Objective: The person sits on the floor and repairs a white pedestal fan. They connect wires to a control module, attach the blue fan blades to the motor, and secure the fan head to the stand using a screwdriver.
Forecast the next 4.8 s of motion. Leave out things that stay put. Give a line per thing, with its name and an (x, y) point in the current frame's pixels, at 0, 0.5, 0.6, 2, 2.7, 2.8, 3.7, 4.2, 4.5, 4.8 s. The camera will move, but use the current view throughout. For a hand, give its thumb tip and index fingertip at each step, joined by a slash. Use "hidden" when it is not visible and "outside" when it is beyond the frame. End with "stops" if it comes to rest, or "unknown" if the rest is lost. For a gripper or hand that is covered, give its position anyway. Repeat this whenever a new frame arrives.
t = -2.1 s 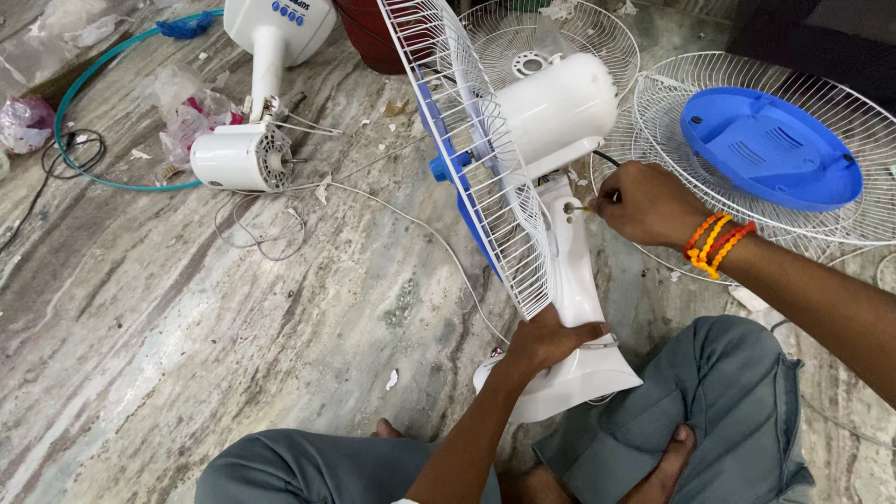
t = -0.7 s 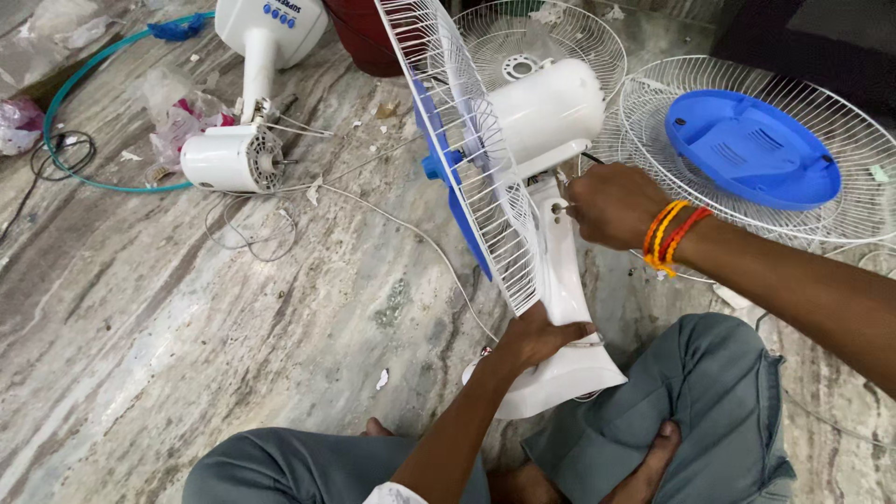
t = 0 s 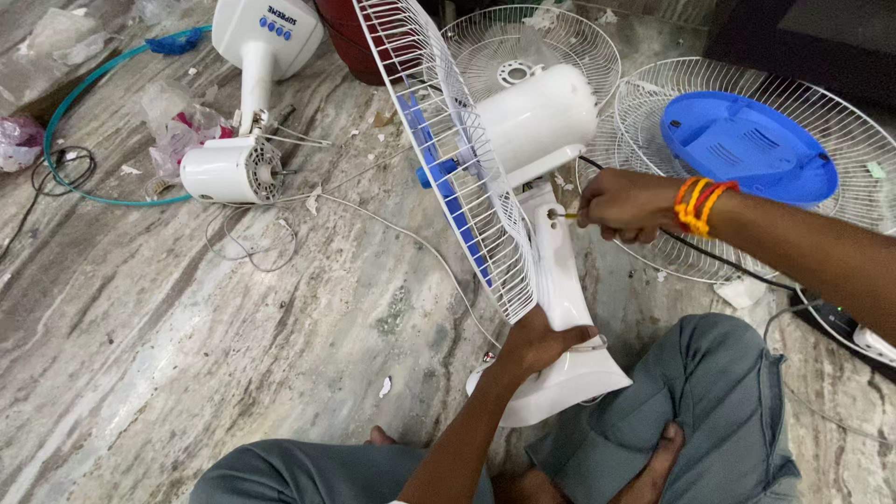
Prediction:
yellow screwdriver: (574, 216) (572, 211) (566, 211) (566, 217) (563, 222) (562, 221) (554, 215) (559, 212) stops
left hand: (592, 336)/(552, 300) (596, 332)/(551, 291) (595, 335)/(554, 291) (594, 339)/(541, 295) (589, 340)/(540, 320) (592, 341)/(548, 319) (590, 342)/(538, 322) stops
right hand: (588, 219)/(587, 229) (580, 217)/(579, 218) (589, 222)/(588, 218) (599, 231)/(589, 219) (583, 225)/(581, 229) (581, 227)/(580, 230) (549, 220)/(546, 214) (546, 214)/(557, 206) (544, 215)/(554, 195) (552, 211)/(578, 186)

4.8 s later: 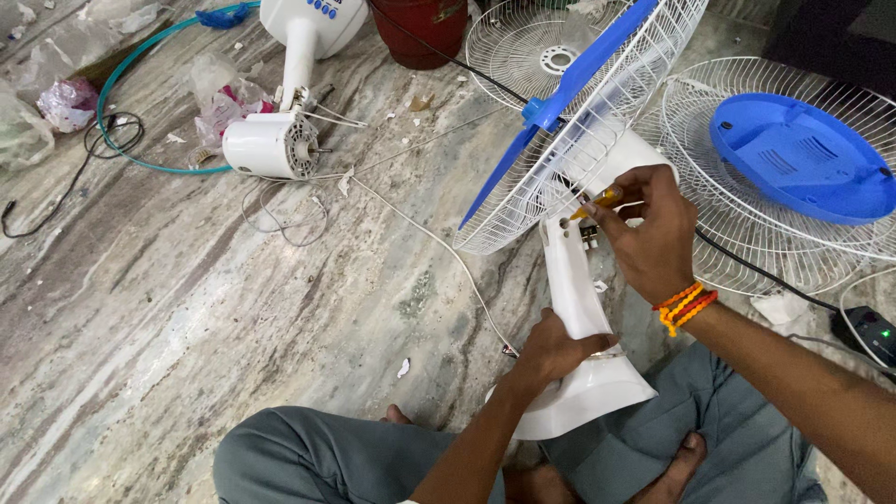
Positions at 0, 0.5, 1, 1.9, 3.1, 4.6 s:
right hand: (590, 207)/(620, 182) (595, 191)/(612, 175) (606, 199)/(612, 178) (612, 193)/(617, 173) (617, 197)/(619, 180) (599, 205)/(601, 187)

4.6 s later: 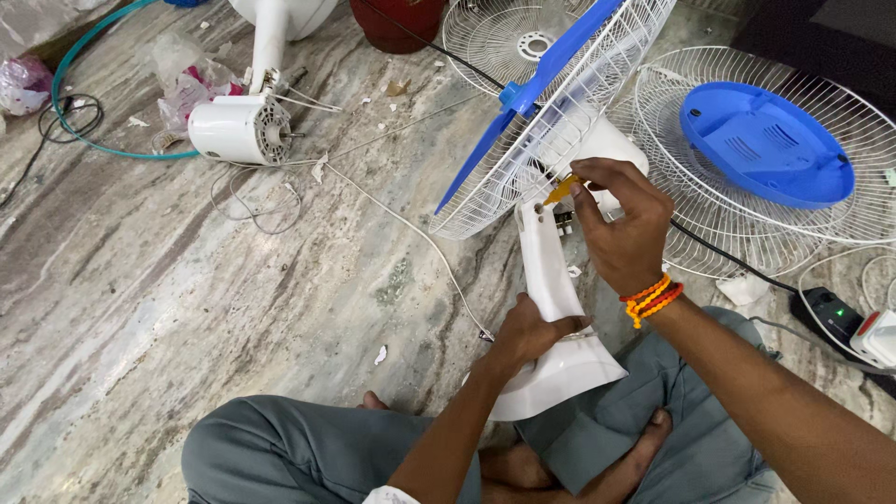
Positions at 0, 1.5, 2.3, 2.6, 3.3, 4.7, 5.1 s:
right hand: (573, 187)/(576, 169) (576, 188)/(584, 169) (578, 187)/(583, 170) (578, 187)/(583, 165) (578, 187)/(597, 176) (584, 179)/(596, 165) (574, 186)/(588, 168)

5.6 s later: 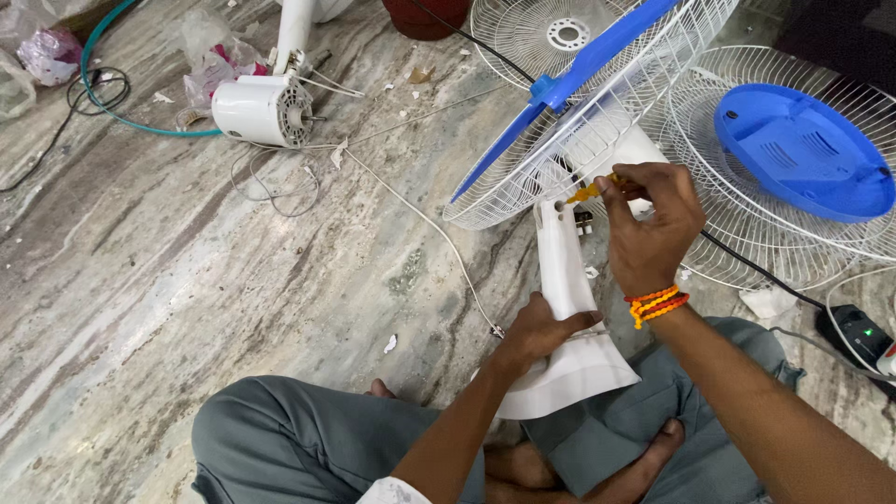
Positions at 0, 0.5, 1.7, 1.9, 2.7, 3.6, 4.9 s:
left hand: (598, 319)/(563, 304) (598, 320)/(559, 306) (598, 318)/(555, 303) (600, 322)/(561, 306) (587, 293)/(542, 236) (573, 230)/(539, 216) (574, 233)/(544, 212)
right hand: (599, 183)/(614, 169) (603, 175)/(616, 169) (602, 185)/(613, 162) (600, 185)/(616, 169) (612, 182)/(629, 158) (611, 183)/(633, 164) (623, 188)/(638, 167)

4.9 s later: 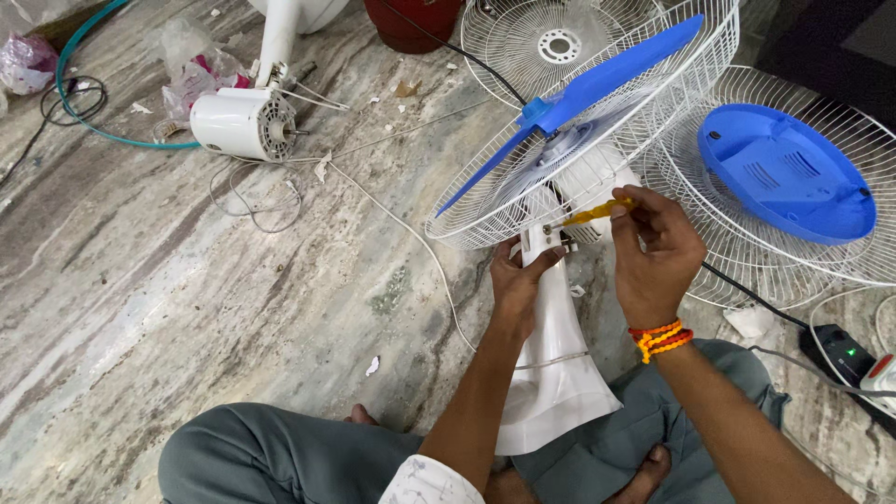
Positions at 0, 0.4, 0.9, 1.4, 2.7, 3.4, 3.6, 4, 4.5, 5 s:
left hand: (563, 252)/(533, 229) (565, 252)/(535, 233) (565, 252)/(528, 235) (510, 242)/(521, 230) (547, 233)/(523, 225) (543, 236)/(535, 230) (544, 237)/(535, 237) (544, 234)/(530, 228) (518, 247)/(526, 238) (514, 239)/(529, 236)

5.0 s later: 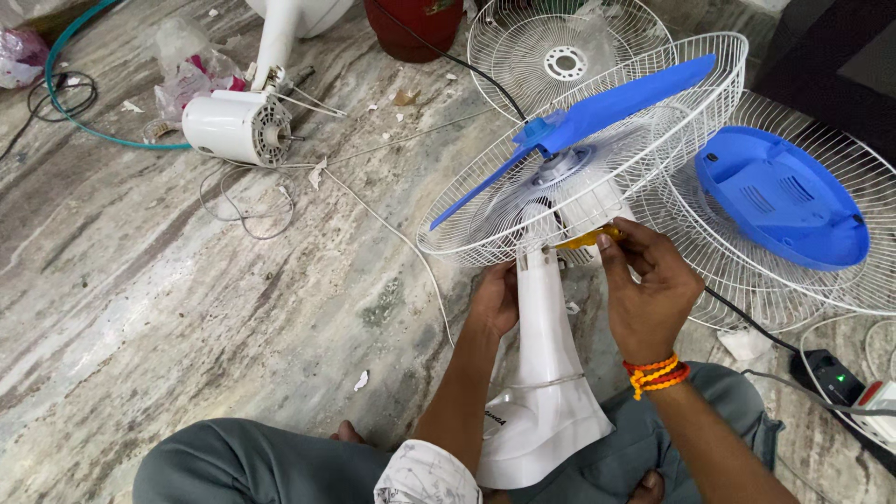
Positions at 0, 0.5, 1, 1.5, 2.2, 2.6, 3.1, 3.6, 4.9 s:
yellow screwdriver: (588, 238) (591, 240) (590, 243) (587, 243) (587, 242) (586, 242) (649, 251) (579, 254) (558, 252)
left hand: (512, 254)/(528, 252) (514, 253)/(523, 250) (516, 261)/(521, 252) (498, 291)/(506, 285) (509, 256)/(508, 248) (565, 271)/(527, 243) (562, 278)/(537, 251) (561, 278)/(533, 241) (550, 280)/(536, 248)
right hand: (605, 242)/(619, 221) (611, 239)/(626, 222) (605, 241)/(622, 224) (604, 243)/(620, 225) (605, 242)/(622, 224) (602, 244)/(621, 225) (682, 229)/(696, 224) (556, 257)/(560, 249) (552, 256)/(558, 245)

